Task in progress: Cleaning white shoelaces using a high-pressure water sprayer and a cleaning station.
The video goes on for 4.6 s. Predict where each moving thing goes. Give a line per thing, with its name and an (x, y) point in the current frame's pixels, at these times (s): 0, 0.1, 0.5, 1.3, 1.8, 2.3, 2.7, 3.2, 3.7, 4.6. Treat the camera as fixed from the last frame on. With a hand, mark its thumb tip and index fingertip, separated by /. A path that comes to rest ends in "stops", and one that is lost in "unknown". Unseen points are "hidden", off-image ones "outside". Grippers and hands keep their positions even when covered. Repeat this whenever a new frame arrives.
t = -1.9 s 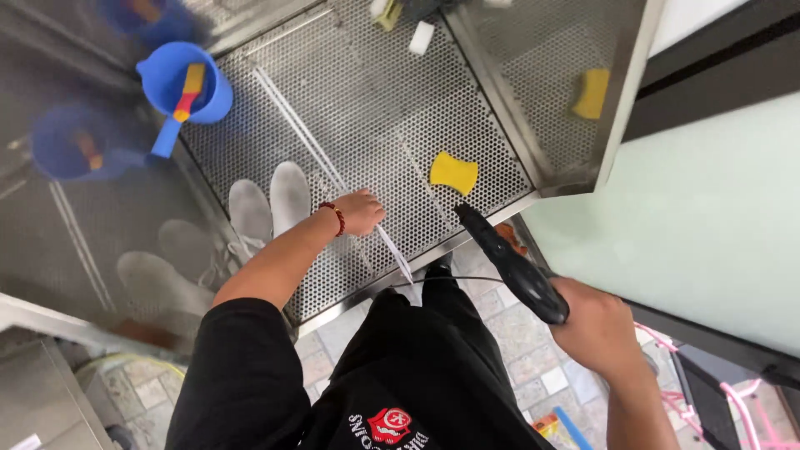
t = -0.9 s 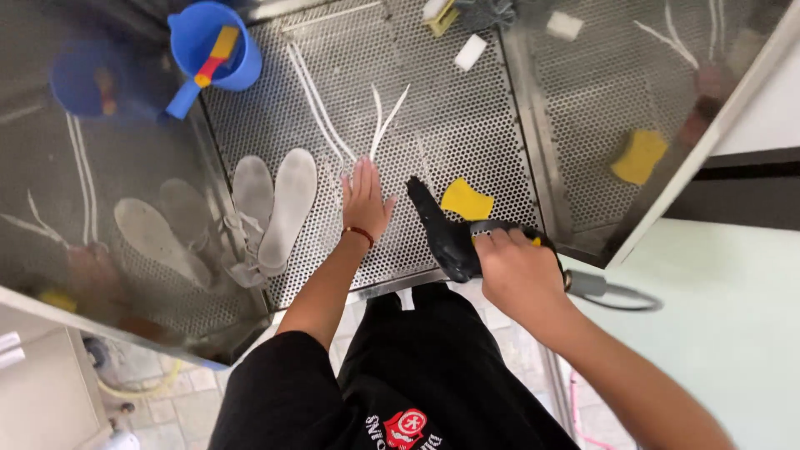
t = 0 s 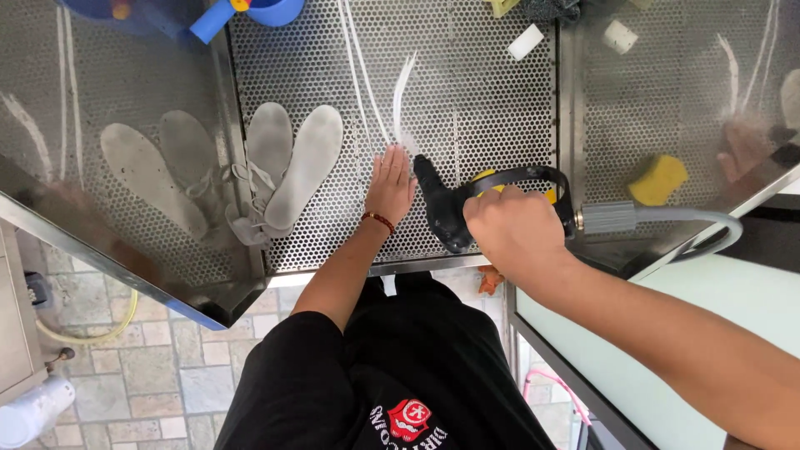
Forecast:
white shoelace: (378, 112) (376, 114) (373, 114) (371, 110) (368, 101) (360, 110) stops
black and yellow pressure spray gun: (472, 206) (466, 206) (452, 188) (440, 195) (430, 195) (409, 170) (400, 158) (427, 205) (433, 182) (424, 192)
left hand: (415, 178)/(404, 152) (414, 179)/(405, 153) (412, 180)/(403, 158) (408, 190)/(396, 179) (407, 186)/(402, 170) (409, 193)/(408, 162) (411, 189)/(409, 165) (409, 190)/(401, 162) stops
right hand: (494, 222)/(494, 218) (488, 219)/(489, 218) (473, 197)/(476, 199) (469, 203)/(470, 200) (458, 201)/(459, 200) (438, 178)/(440, 177) (426, 165)/(428, 160) (451, 209)/(457, 209) (458, 187)/(461, 185) (448, 195)/(452, 194)

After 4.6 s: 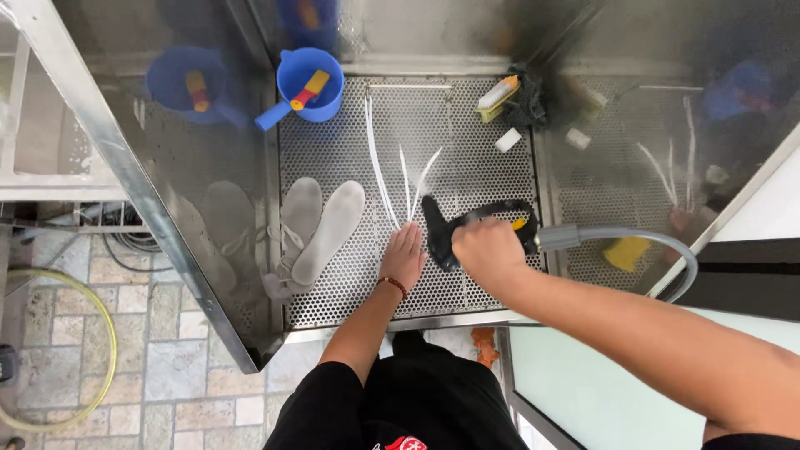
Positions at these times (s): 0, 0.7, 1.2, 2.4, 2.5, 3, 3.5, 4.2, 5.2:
black and yellow pressure spray gun: (460, 233) (463, 226) (457, 224) (531, 200) (521, 184) (461, 145) stops
left hand: (426, 253)/(418, 229) (425, 254)/(417, 230) (424, 255)/(417, 231) (368, 145)/(365, 143) (363, 129)/(360, 127) (369, 98)/(363, 102) (358, 99)/(356, 99) stops
right hand: (471, 245)/(475, 244) (472, 238)/(477, 235) (466, 235)/(470, 233) (536, 235)/(547, 209) (518, 221)/(533, 190) (425, 144)/(431, 137) (374, 98)/(377, 95) (371, 96)/(369, 100) (367, 103)/(369, 95)

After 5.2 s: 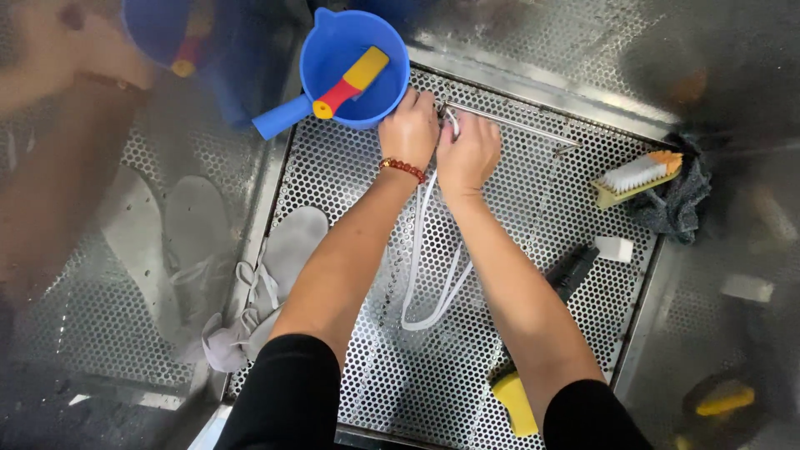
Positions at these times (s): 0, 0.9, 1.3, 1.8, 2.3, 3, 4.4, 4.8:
white shoelace: (415, 256) (417, 240) (420, 243) (418, 256) (418, 250) (429, 243) (436, 209) (431, 238)
left hand: (431, 107)/(427, 108) (431, 118)/(427, 114) (428, 130)/(427, 125) (435, 151)/(432, 150) (441, 164)/(440, 161) (441, 175)/(437, 174) (348, 340)/(354, 339) (343, 390)/(350, 387)
right hand: (447, 124)/(456, 113) (454, 131)/(458, 124) (465, 138)/(469, 136) (437, 193)/(437, 182) (461, 135)/(467, 125) (436, 125)/(445, 134) (430, 351)/(431, 329) (419, 390)/(413, 382)

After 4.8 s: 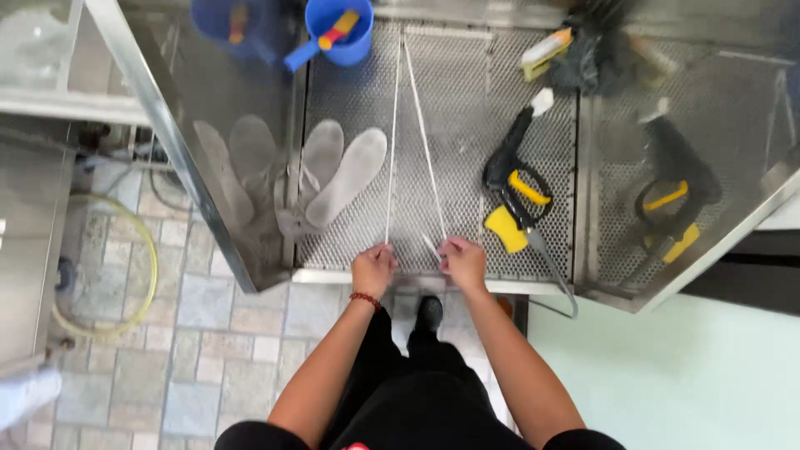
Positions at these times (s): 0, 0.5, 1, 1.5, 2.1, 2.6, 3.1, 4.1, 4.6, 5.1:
white shoelace: (422, 135) (418, 170) (407, 175) (406, 174) (408, 185) (405, 196) (408, 176) (408, 191) stops
black and yellow pressure spray gun: (510, 177) (510, 177) (510, 177) (510, 177) (510, 177) (510, 177) (510, 183) (470, 312) (458, 318) (451, 324)
left hand: (388, 249)/(393, 252) (391, 285)/(391, 274) (402, 293)/(403, 286) (407, 300)/(409, 297) (416, 304)/(418, 301) (413, 305)/(416, 308) (412, 297)/(415, 299) stops
right hand: (447, 247)/(441, 246) (434, 277)/(430, 280) (422, 278)/(415, 275) (416, 275)/(410, 276) (414, 274)/(408, 274) (482, 230)/(501, 210) (503, 227)/(526, 194) (467, 336)/(466, 332) (458, 339)/(460, 333) (446, 348)/(449, 344)

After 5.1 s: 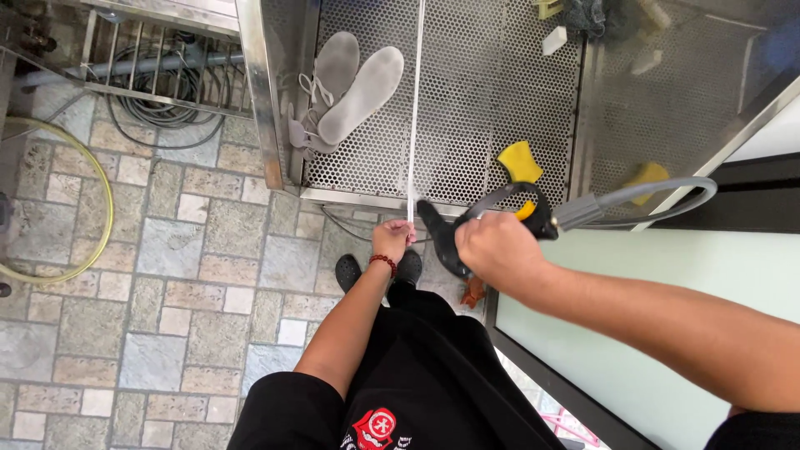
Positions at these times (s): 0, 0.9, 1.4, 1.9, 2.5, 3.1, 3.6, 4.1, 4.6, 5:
white shoelace: (415, 110) (414, 106) (413, 104) (414, 104) (419, 105) (418, 104) (417, 99) (414, 95) (417, 90) (415, 86)
black and yellow pressure spray gun: (470, 231) (462, 172) (466, 182) (462, 169) (461, 191) (469, 141) (465, 143) (468, 128) (486, 140) (490, 134)
right hand: (477, 244)/(481, 239) (466, 180)/(470, 178) (472, 191)/(476, 189) (470, 177)/(474, 176) (471, 202)/(474, 200) (475, 151)/(478, 146) (474, 151)/(476, 147) (475, 135)/(479, 132) (496, 152)/(495, 142) (504, 144)/(500, 136)

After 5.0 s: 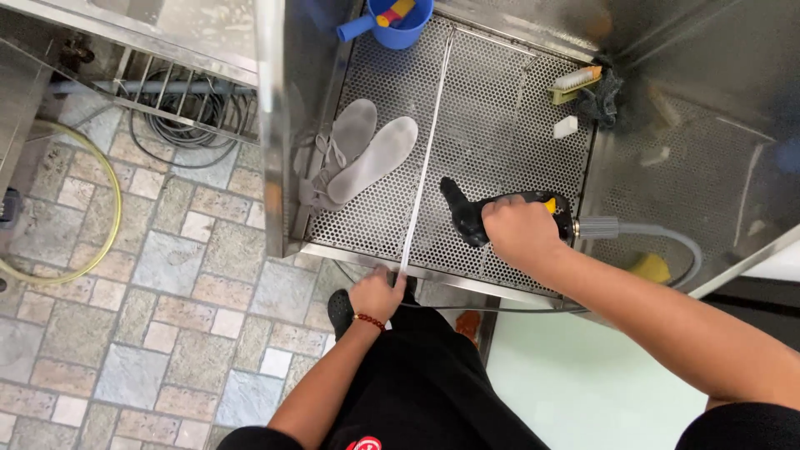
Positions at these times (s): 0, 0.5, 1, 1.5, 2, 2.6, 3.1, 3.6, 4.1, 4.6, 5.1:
white shoelace: (429, 150) (431, 128) (431, 134) (435, 129) (433, 122) (435, 121) (434, 119) (432, 121) stops
black and yellow pressure spray gun: (492, 216) (498, 203) (491, 196) (481, 190) (478, 177) (484, 141) (477, 143) (476, 131) (475, 126) (476, 99) (473, 89)
left hand: (406, 278)/(392, 285) (442, 245)/(430, 204) (445, 249)/(430, 205) (446, 251)/(432, 206) (446, 250)/(429, 207) stops
right hand: (504, 229)/(501, 220) (513, 214)/(510, 205) (499, 206)/(502, 203) (489, 204)/(492, 200) (486, 186)/(490, 184) (490, 153)/(494, 149) (484, 151)/(487, 142) (484, 140)/(487, 133) (481, 135)/(484, 128) (482, 112)/(485, 99) (481, 100)/(483, 93)

